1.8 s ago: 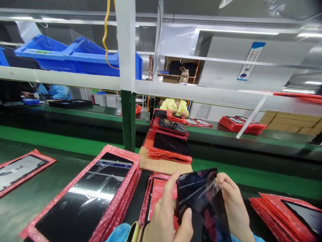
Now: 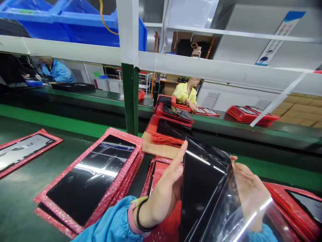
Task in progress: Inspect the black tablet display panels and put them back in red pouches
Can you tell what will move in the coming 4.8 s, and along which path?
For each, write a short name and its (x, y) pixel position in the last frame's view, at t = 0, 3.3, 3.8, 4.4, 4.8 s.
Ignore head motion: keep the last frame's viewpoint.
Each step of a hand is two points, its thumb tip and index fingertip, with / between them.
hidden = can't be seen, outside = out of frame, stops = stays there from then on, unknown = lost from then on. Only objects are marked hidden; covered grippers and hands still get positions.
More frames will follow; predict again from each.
black tablet display panel: (206, 198) (172, 211) (175, 218) (177, 226) (168, 161)
red bubble pouch: (162, 185) (167, 173) (174, 175) (146, 237) (166, 173)
left hand: (181, 164)/(185, 144) (142, 224)/(146, 200) (155, 205)/(156, 213) (174, 203)/(179, 180) (170, 136)/(171, 128)
right hand: (242, 170)/(238, 164) (185, 178)/(186, 177) unknown

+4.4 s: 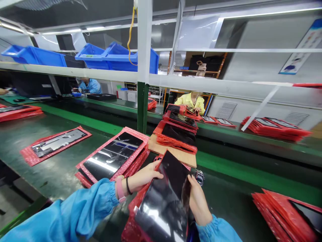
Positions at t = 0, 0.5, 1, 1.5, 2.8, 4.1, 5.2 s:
black tablet display panel: (166, 198) (165, 150) (174, 128) hidden (179, 132) (179, 132) hidden
red bubble pouch: (142, 198) (161, 160) (174, 135) hidden (174, 137) (174, 137) hidden
black tablet display panel: hidden (164, 193) (164, 193) (164, 193) (164, 193) (165, 188) (181, 143)
blue pen: hidden (195, 219) (195, 219) (195, 219) (216, 233) (215, 218) (228, 173)
left hand: (165, 178)/(171, 164) (168, 132)/(170, 126) (171, 122)/(170, 123) unknown
right hand: (185, 174)/(184, 172) (207, 182)/(203, 172) (208, 188)/(199, 172) (210, 190)/(204, 177) (202, 200)/(196, 200) (191, 187)/(190, 197) (200, 145)/(200, 146)

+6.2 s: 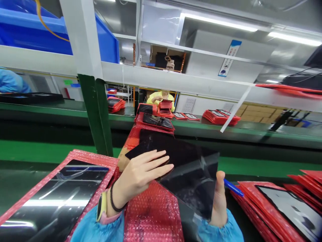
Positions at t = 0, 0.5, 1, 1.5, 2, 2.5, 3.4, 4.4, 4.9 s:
black tablet display panel: (179, 171) (191, 169) (180, 172) (143, 149) (139, 151) (138, 150) (148, 148) (152, 157) (151, 168)
blue pen: (231, 186) (242, 204) (235, 201) (196, 196) (189, 190) (188, 191) (217, 204) (217, 216) (228, 222)
left hand: (157, 169)/(177, 166) (159, 173)/(163, 179) (134, 145)/(135, 147) (111, 170)/(114, 173) (122, 191)/(124, 196) unknown
right hand: (216, 165)/(191, 166) (230, 185)/(197, 172) (208, 172)/(187, 157) (173, 182)/(193, 153) (167, 184)/(198, 151) (170, 179)/(197, 150) (185, 178)/(181, 181) (180, 190)/(182, 205) (192, 189)/(192, 191)

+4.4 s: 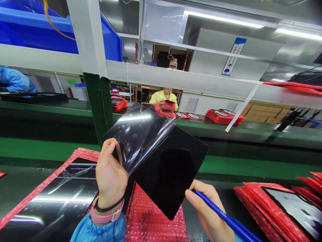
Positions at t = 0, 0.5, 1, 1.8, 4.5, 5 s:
black tablet display panel: (157, 156) (155, 168) (151, 169) (161, 188) (193, 193) (197, 191)
blue pen: (225, 217) (236, 224) (247, 228) (227, 219) (228, 184) (230, 182)
right hand: (186, 190)/(187, 205) (198, 189)/(198, 191) (203, 190)/(193, 192) (183, 188)/(183, 192) (210, 163)/(211, 165) (212, 163)/(210, 161)

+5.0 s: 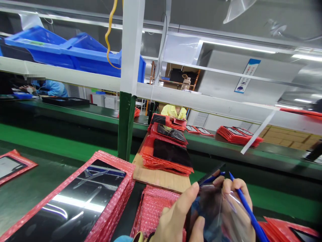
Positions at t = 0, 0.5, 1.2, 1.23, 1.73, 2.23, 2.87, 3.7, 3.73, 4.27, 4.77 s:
black tablet display panel: (211, 214) (211, 213) (203, 212) stops
blue pen: (249, 210) (248, 208) (247, 206) (247, 206) (246, 206) (245, 207) (244, 207) (247, 207) (247, 208) (255, 209) (254, 210)

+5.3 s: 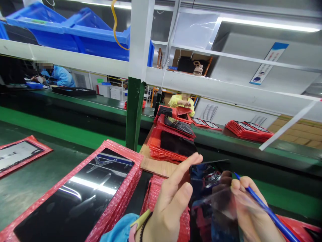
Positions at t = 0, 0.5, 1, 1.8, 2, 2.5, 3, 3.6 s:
black tablet display panel: (212, 205) (205, 205) (201, 207) (204, 205) (213, 202) (222, 208) (222, 209) (215, 216)
blue pen: (266, 208) (265, 211) (266, 212) (271, 216) (269, 209) (274, 209) (274, 209) (283, 231)
left hand: (190, 184)/(194, 156) (168, 170)/(179, 150) (174, 167)/(177, 145) (184, 191)/(185, 146) (190, 191)/(193, 154) (183, 215)/(203, 166) (179, 213)/(209, 172) (199, 181)/(198, 165)
right hand: (233, 188)/(242, 189) (230, 185)/(234, 178) (231, 187)/(240, 183) (236, 185)/(240, 177) (246, 192)/(253, 191) (249, 195)/(261, 197) (246, 194)/(262, 194) (243, 190)/(248, 183)

